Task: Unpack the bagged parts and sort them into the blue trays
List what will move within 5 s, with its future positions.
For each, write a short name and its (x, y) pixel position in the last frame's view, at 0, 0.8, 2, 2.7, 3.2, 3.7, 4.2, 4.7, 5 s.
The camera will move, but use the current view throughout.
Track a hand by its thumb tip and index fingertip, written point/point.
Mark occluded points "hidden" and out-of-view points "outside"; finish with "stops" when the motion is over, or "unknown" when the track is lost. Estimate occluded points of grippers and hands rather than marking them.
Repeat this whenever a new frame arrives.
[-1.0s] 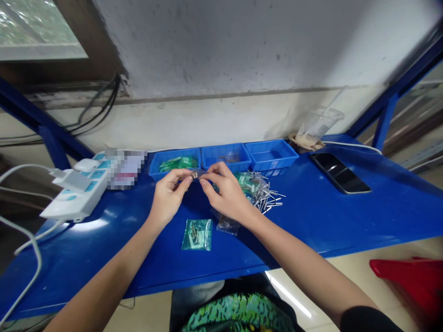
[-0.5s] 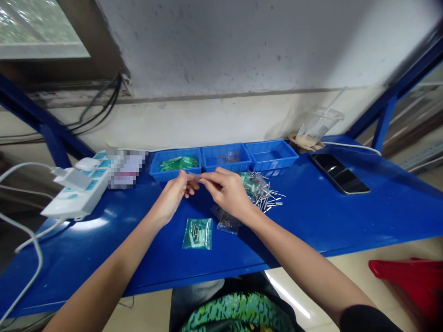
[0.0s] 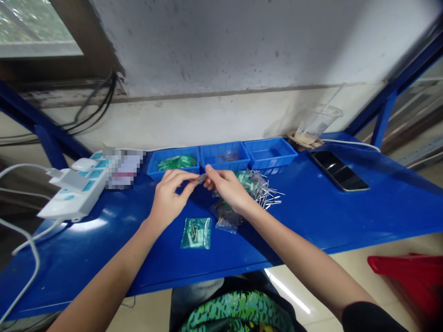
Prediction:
small clear bag of metal parts: (201, 179) (197, 178) (210, 163) hidden hidden hidden hidden hidden hidden
small clear bag of metal parts: hidden hidden (209, 197) (201, 178) (200, 180) (201, 174) (194, 182) (201, 175) (194, 180)
left hand: (196, 182)/(198, 178) (190, 180)/(194, 177) (207, 200)/(202, 194) (194, 184)/(198, 187) (194, 179)/(196, 181) (195, 185)/(201, 184) (192, 179)/(195, 177) (198, 183)/(201, 181) (191, 178)/(195, 188)
right hand: (204, 169)/(202, 186) (198, 174)/(197, 186) (220, 165)/(216, 162) (202, 173)/(206, 188) (211, 183)/(198, 180) (206, 176)/(204, 181) (200, 185)/(197, 186) (208, 171)/(206, 177) (196, 189)/(193, 193)

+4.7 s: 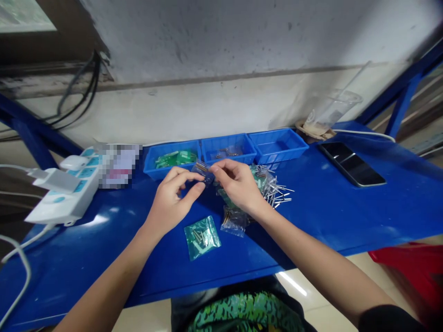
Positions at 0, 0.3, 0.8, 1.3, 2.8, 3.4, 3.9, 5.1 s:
small clear bag of metal parts: (204, 172) (196, 178) (203, 180) (201, 181) (287, 103) (213, 153) hidden hidden
small green bag of parts: hidden hidden hidden hidden hidden hidden (202, 171) (202, 184)
left hand: (202, 182)/(204, 179) (193, 176)/(198, 187) (197, 183)/(205, 176) (199, 189)/(200, 181) (215, 200)/(223, 192) (223, 199)/(228, 198) (195, 178)/(194, 178) (191, 173)/(202, 180)
right hand: (212, 168)/(210, 175) (200, 189)/(196, 194) (209, 170)/(209, 181) (209, 175)/(204, 179) (288, 129)/(281, 123) (226, 168)/(216, 161) (221, 167)/(218, 171) (218, 177)/(205, 180)

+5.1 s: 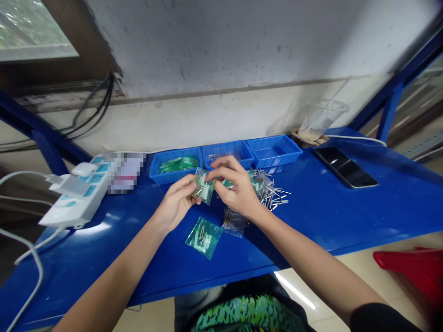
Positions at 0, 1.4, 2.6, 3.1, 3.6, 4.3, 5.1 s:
small green bag of parts: (204, 186) (202, 177) (209, 174) (198, 180) (200, 179) (208, 181) (197, 177)
left hand: (193, 177)/(203, 183) (198, 184)/(200, 179) (209, 193)/(211, 185) (199, 186)/(203, 179) (199, 184)/(203, 186) (201, 188)/(210, 187) (195, 184)/(200, 181)
right hand: (217, 180)/(206, 183) (209, 179)/(205, 183) (213, 173)/(208, 178) (209, 173)/(207, 190) (208, 180)/(201, 180) (213, 169)/(213, 188) (204, 177)/(203, 186)

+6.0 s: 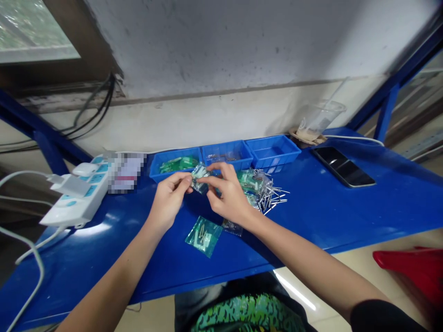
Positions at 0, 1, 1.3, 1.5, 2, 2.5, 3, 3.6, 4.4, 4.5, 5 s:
small green bag of parts: (199, 178) (195, 185) (198, 173) (206, 183) (195, 181) (209, 176) (191, 187) (239, 133) (172, 160) (172, 160) hidden
green zip bag of metal pins: (204, 236) (204, 236) (204, 236) (204, 236) (204, 236) (204, 236) (204, 236) (204, 236) (197, 189) (196, 189) (190, 179)
left hand: (194, 178)/(196, 178) (187, 170)/(198, 180) (193, 178)/(197, 173) (195, 185)/(209, 178) (189, 172)/(200, 181) (199, 186)/(207, 179) (189, 172)/(195, 179) (214, 212)/(221, 193) (193, 187)/(198, 190) (192, 189)/(198, 192) (182, 171)/(195, 177)
right hand: (210, 187)/(197, 182) (201, 193)/(191, 180) (206, 177)/(203, 182) (212, 167)/(210, 182) (210, 183)/(200, 182) (212, 165)/(206, 184) (203, 193)/(189, 185) (249, 141)/(242, 143) (204, 173)/(210, 178) (199, 173)/(203, 180) (205, 182)/(193, 178)

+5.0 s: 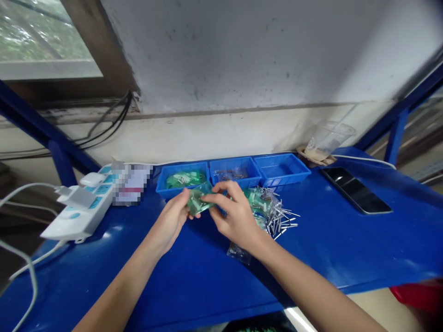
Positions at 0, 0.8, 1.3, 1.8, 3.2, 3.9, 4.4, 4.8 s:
green zip bag of metal pins: (199, 199) (222, 192) (190, 187) (210, 195) (203, 201) (197, 196) (214, 199) (202, 199)
left hand: (191, 191)/(203, 197) (206, 204)/(212, 204) (187, 191)/(186, 189) (197, 203)/(206, 201) (199, 204)/(206, 197) (185, 185)/(199, 198) (208, 211)/(215, 208) (197, 193)/(196, 193)
right hand: (215, 204)/(202, 199) (219, 187)/(224, 191) (208, 208)/(208, 209) (213, 196)/(209, 195) (211, 195)/(207, 203) (207, 206)/(198, 200) (219, 185)/(215, 202) (212, 211)/(194, 200)

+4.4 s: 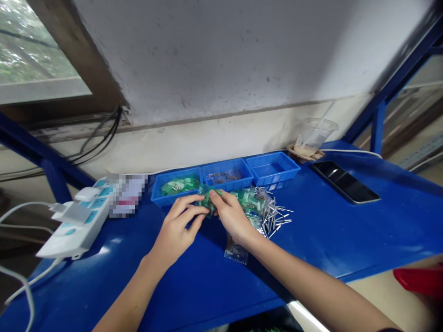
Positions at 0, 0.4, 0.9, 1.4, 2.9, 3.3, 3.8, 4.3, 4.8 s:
green zip bag of metal pins: (207, 203) (195, 204) (200, 196) (198, 197) (204, 214) (206, 205) (188, 193) (176, 187) (176, 184)
left hand: (202, 215)/(208, 212) (190, 198)/(190, 199) (201, 210)/(207, 205) (194, 205)/(196, 197) (191, 214)/(206, 204) (188, 212)/(197, 207) (180, 198)/(177, 193) (169, 192)/(173, 189) (172, 192)/(170, 184)
right hand: (210, 189)/(208, 206) (205, 215)/(187, 206) (209, 198)/(202, 200) (203, 200)/(203, 204) (206, 194)/(198, 201) (211, 199)/(206, 198) (208, 214)/(195, 208) (210, 198)/(207, 191) (208, 200)/(206, 194)

